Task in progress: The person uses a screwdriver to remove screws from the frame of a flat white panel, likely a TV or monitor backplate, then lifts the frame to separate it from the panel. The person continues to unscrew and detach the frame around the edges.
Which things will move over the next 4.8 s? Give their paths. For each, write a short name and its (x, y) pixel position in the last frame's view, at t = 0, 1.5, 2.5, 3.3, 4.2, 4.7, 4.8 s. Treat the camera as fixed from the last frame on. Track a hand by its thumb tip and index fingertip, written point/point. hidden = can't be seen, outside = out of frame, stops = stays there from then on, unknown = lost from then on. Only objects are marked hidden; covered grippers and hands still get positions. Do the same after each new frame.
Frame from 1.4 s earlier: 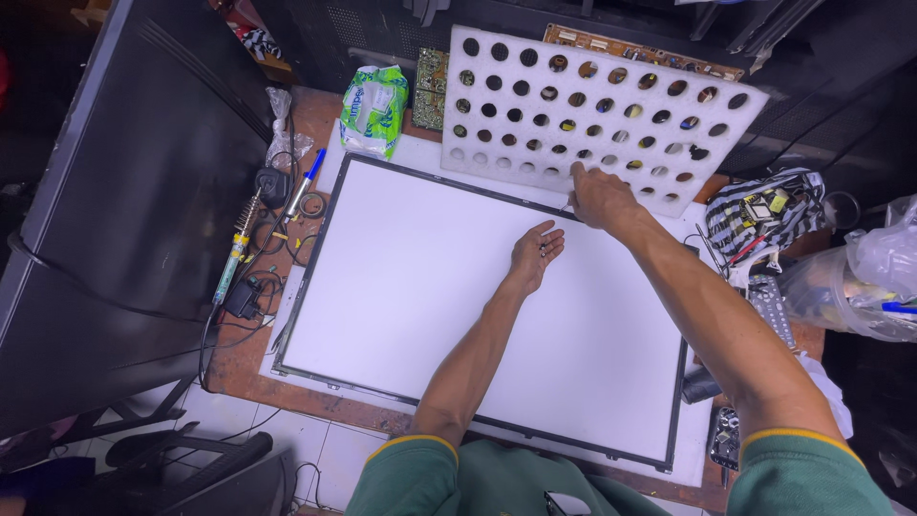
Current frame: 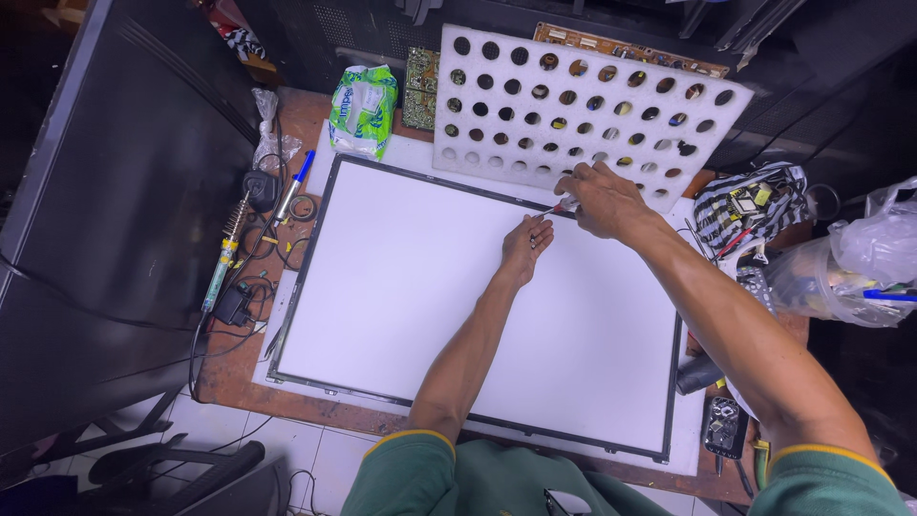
clear-handled screwdriver: (562, 206) (492, 186) (493, 175) (489, 175) (480, 174) stops
small dark screws: (533, 241) (488, 218) (477, 237) (471, 225) (467, 223) stops
left hand: (529, 217)/(544, 215) (490, 214)/(492, 195) (475, 225)/(482, 210) (469, 213)/(481, 201) (465, 213)/(476, 199) stops
right hand: (584, 211)/(565, 192) (501, 192)/(496, 182) (494, 166)/(496, 141) (502, 170)/(508, 165) (480, 173)/(491, 137) (489, 177)/(492, 155) (494, 182)/(482, 162)

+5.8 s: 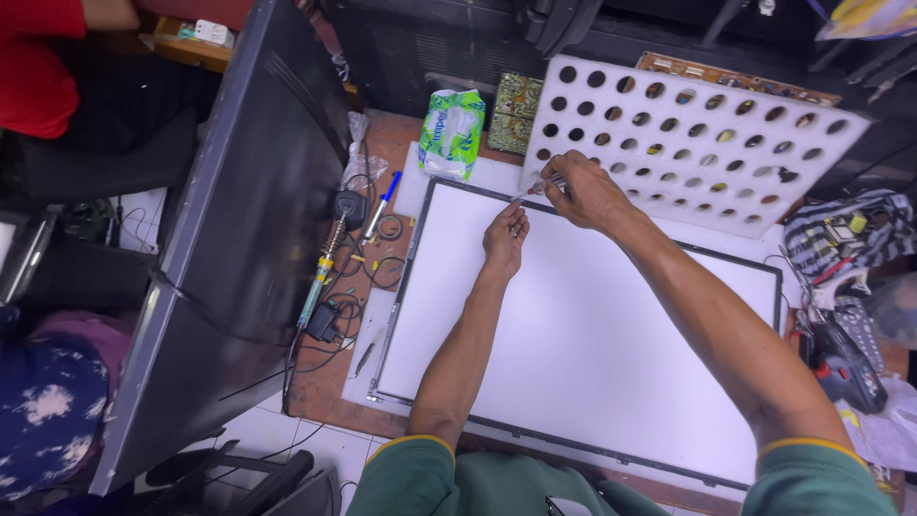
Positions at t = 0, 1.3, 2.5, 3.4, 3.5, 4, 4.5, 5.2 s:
clear-handled screwdriver: (537, 188) (477, 175) (469, 173) (459, 167) (461, 171) (457, 170) (459, 174) (459, 180)
small dark screws: (513, 229) (486, 220) (484, 224) hidden hidden hidden hidden hidden
left hand: (512, 215)/(519, 203) (485, 212)/(485, 189) (485, 212)/(487, 192) (428, 182)/(429, 176) (410, 177)/(413, 181) (408, 183)/(423, 208) (454, 198)/(453, 179) (465, 194)/(464, 188)
right hand: (550, 187)/(546, 176) (481, 173)/(477, 160) (474, 177)/(470, 165) (459, 167)/(468, 157) (458, 170)/(468, 154) (463, 172)/(452, 163) (460, 177)/(465, 145) (461, 172)/(473, 148)

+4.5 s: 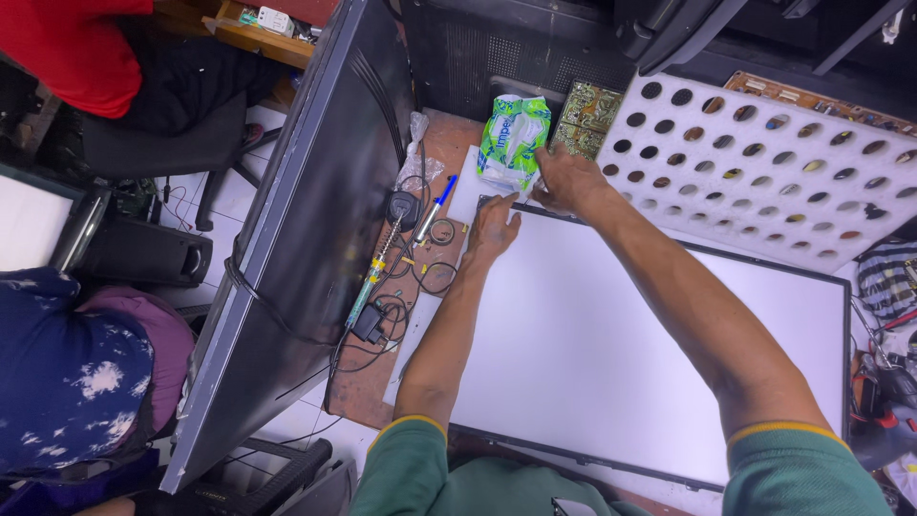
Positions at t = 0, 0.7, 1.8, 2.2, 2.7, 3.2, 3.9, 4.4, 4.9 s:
clear-handled screwdriver: (532, 192) (531, 199) (532, 202) (559, 205) (598, 238) (606, 280) (594, 287) (583, 290) (580, 300)
left hand: (517, 214)/(517, 193) (527, 209)/(526, 203) (527, 209)/(526, 204) (515, 203)/(519, 202) (443, 229)/(438, 224) (439, 220)/(442, 218) (439, 226)/(444, 223) (463, 214)/(465, 214) (479, 226)/(471, 227)
right hand: (534, 195)/(541, 162) (535, 190)/(549, 167) (538, 203)/(528, 202) (562, 204)/(547, 207) (618, 248)/(600, 239) (632, 295)/(620, 281) (617, 302)/(604, 290) (607, 304)/(595, 290) (601, 311)/(592, 289)

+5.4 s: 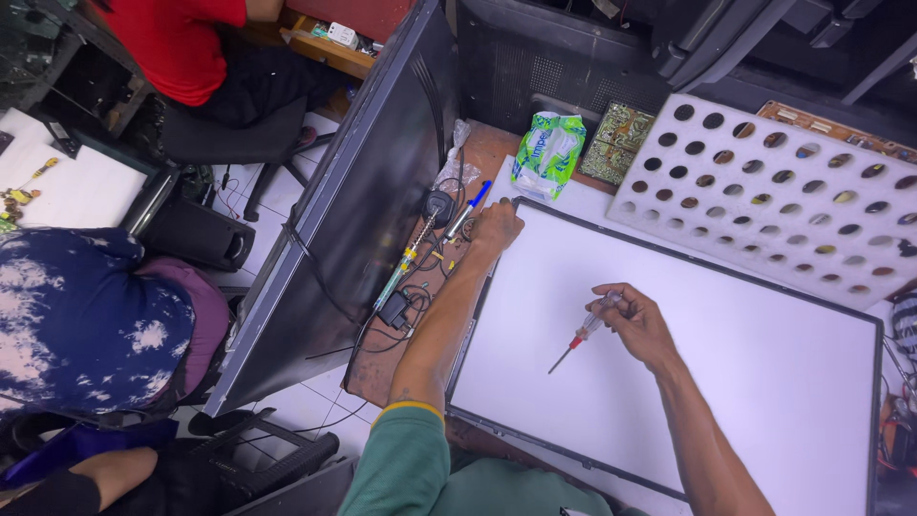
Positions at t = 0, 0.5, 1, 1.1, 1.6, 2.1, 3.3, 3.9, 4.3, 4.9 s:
clear-handled screwdriver: (587, 328) (584, 389) (517, 398) (514, 401) (461, 406) (461, 410) (469, 418) (516, 377) (537, 339) (615, 251)
left hand: (512, 219)/(505, 217) (495, 279)/(483, 269) (493, 307)/(477, 297) (486, 310)/(478, 297) (481, 330)/(469, 313) (469, 361)/(461, 338) (464, 377)/(456, 362) (492, 311)/(474, 297) (492, 298)/(483, 280) (513, 260)/(498, 262)
right hand: (596, 312)/(592, 291) (545, 349)/(540, 345) (473, 379)/(475, 374) (471, 386)/(471, 379) (456, 421)/(461, 411) (453, 423)/(460, 413) (458, 431)/(467, 415) (501, 388)/(505, 379) (520, 348)/(523, 341) (603, 254)/(609, 235)

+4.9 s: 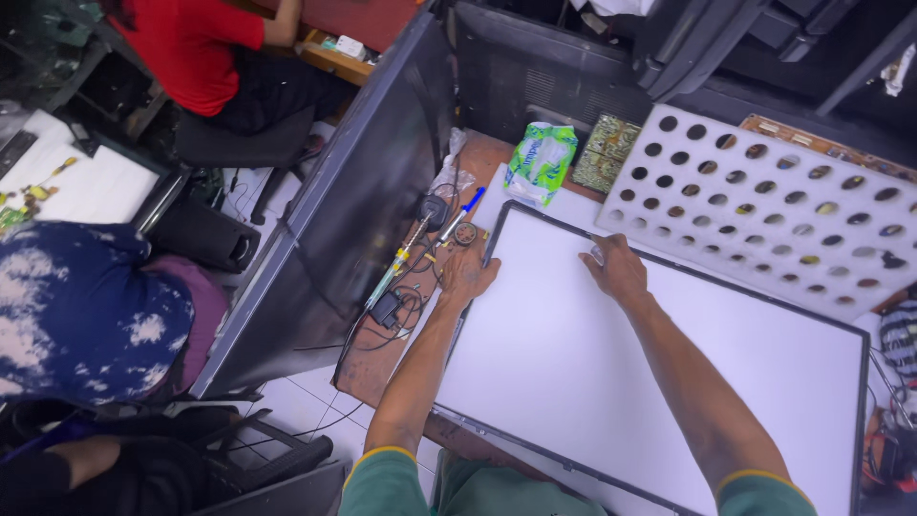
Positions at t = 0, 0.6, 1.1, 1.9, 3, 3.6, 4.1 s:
clear-handled screwdriver: (598, 255) (639, 262) (641, 255) (659, 264) (626, 212) (618, 213) (614, 217)
left hand: (495, 259)/(482, 262) (492, 259)/(481, 256) (551, 226)/(555, 215) (552, 224)/(555, 221) (584, 233)/(596, 232) (589, 237)/(594, 235) (603, 231)/(608, 223)
right hand: (586, 258)/(593, 239) (602, 239)/(601, 236) (602, 240)/(604, 234) (629, 243)/(630, 238) (625, 210)/(625, 205) (627, 221)/(620, 219) (620, 212)/(625, 196)

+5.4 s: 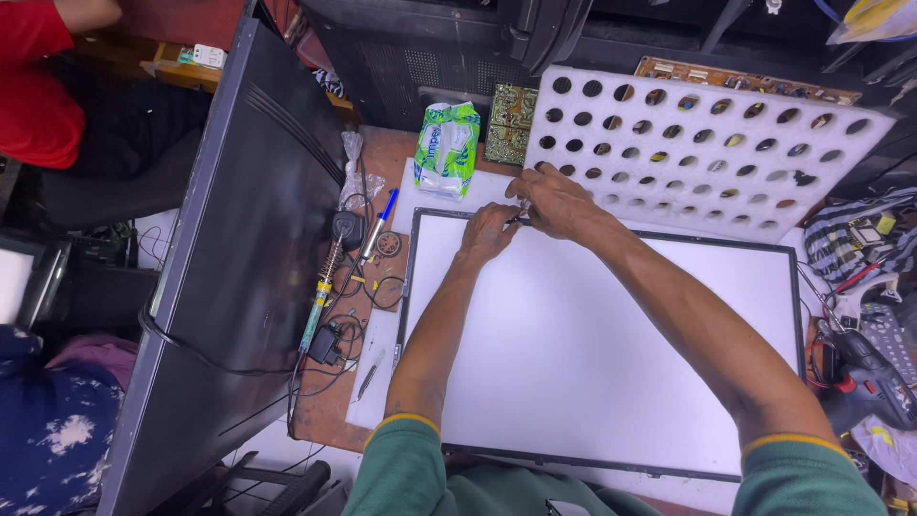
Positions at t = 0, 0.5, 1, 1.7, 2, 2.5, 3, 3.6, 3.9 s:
clear-handled screwdriver: (523, 211) (580, 196) (597, 198) (613, 210) (723, 276) (763, 290) hidden hidden hidden
black rectangular panel frame: (596, 341) (596, 341) (596, 341) (596, 341) (596, 341) (604, 348) (614, 339) (684, 349) (670, 356)
left hand: (515, 224)/(517, 214) (527, 222)/(528, 210) (537, 235)/(538, 227) (384, 248)/(388, 239) (412, 206)/(413, 194) (509, 225)/(505, 222) (524, 220)/(519, 206) (584, 220)/(545, 216) (606, 227)/(559, 218)
right hand: (534, 210)/(516, 198) (576, 192)/(571, 178) (593, 200)/(590, 181) (628, 209)/(628, 177) (743, 233)/(741, 211) (740, 255)/(726, 245) (722, 242)/(720, 235) (916, 293)/outside (893, 433)/(880, 428)

